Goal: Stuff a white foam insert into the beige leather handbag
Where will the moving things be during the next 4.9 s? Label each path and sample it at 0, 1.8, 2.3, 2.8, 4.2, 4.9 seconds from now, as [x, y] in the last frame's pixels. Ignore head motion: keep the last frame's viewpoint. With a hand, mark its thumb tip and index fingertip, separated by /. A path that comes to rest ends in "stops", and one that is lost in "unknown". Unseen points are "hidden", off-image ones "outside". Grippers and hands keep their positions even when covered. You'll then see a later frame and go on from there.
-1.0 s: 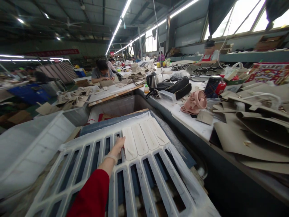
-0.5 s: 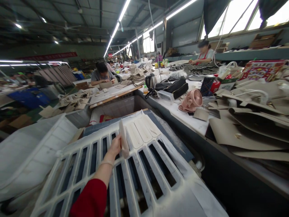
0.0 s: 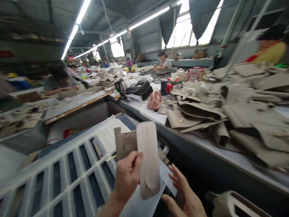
white foam insert: [148, 160] outside outside outside outside outside
beige leather handbag: [235, 205] outside outside outside outside outside
left hand: [140, 155]/[139, 167] [235, 200]/[228, 191] [231, 199]/[242, 200] [228, 199]/[236, 197] [243, 206]/[241, 198] [238, 204]/[229, 184]

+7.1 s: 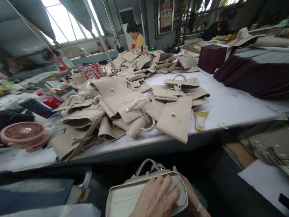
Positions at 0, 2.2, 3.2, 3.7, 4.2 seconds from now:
beige leather handbag: [147, 188] [143, 194] [144, 187] [145, 187] [146, 189]
left hand: [177, 201]/[176, 191] [148, 181]/[161, 168] [151, 189]/[158, 175] [159, 197]/[159, 179] [163, 203]/[159, 180]

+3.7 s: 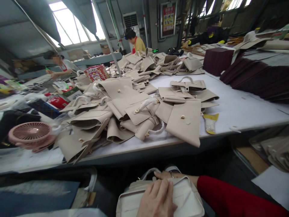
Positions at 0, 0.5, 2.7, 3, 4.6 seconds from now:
white foam insert: [159, 200] [160, 205] [146, 213] [158, 212] [157, 216]
beige leather handbag: [158, 193] [159, 195] [145, 207] [157, 206] [156, 201]
left hand: [174, 205]/[172, 184] [178, 211]/[173, 185] [132, 189]/[135, 187] [137, 199]/[139, 194] [180, 211]/outside

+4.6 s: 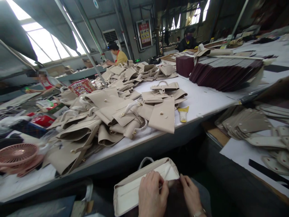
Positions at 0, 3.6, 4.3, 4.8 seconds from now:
white foam insert: [144, 189] [146, 181] [156, 174] [155, 177]
beige leather handbag: [145, 182] [144, 176] [153, 171] [153, 173]
yellow plastic scraper: [183, 113] [193, 122] hidden hidden
left hand: [161, 181]/[162, 186] [151, 145]/[160, 148] [180, 148]/[182, 174] [181, 165]/[181, 178]
right hand: [180, 177]/[177, 182] [190, 120]/[193, 122] unknown

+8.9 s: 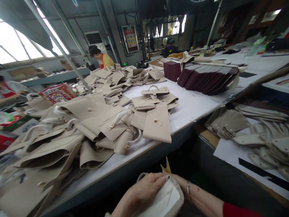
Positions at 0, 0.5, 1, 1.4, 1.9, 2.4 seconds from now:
white foam insert: [163, 201] [162, 205] [159, 212] [160, 209] [160, 205] [162, 203]
beige leather handbag: [160, 198] [158, 202] [154, 208] [150, 208] [149, 207] [149, 205]
yellow plastic scraper: hidden hidden [180, 166] [182, 178] [177, 170] [178, 171]
left hand: [169, 179]/[174, 183] [167, 182]/[169, 191] [172, 191]/[173, 179] [170, 185]/[162, 160] [169, 182]/[164, 165] [168, 181]/[167, 182]

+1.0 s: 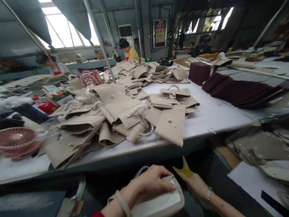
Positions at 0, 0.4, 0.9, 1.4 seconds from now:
white foam insert: [158, 204] [158, 202] [159, 199] [162, 198]
beige leather handbag: [154, 199] [149, 198] [149, 195] [149, 194]
yellow plastic scraper: [186, 172] [186, 184] [183, 175] [184, 176]
left hand: [175, 191]/[177, 181] [173, 185]/[168, 160] [172, 182]/[170, 166] [172, 181]/[170, 181]
right hand: [182, 172]/[186, 186] [180, 177]/[188, 180] [169, 163]/[176, 168] [168, 165]/[176, 169]

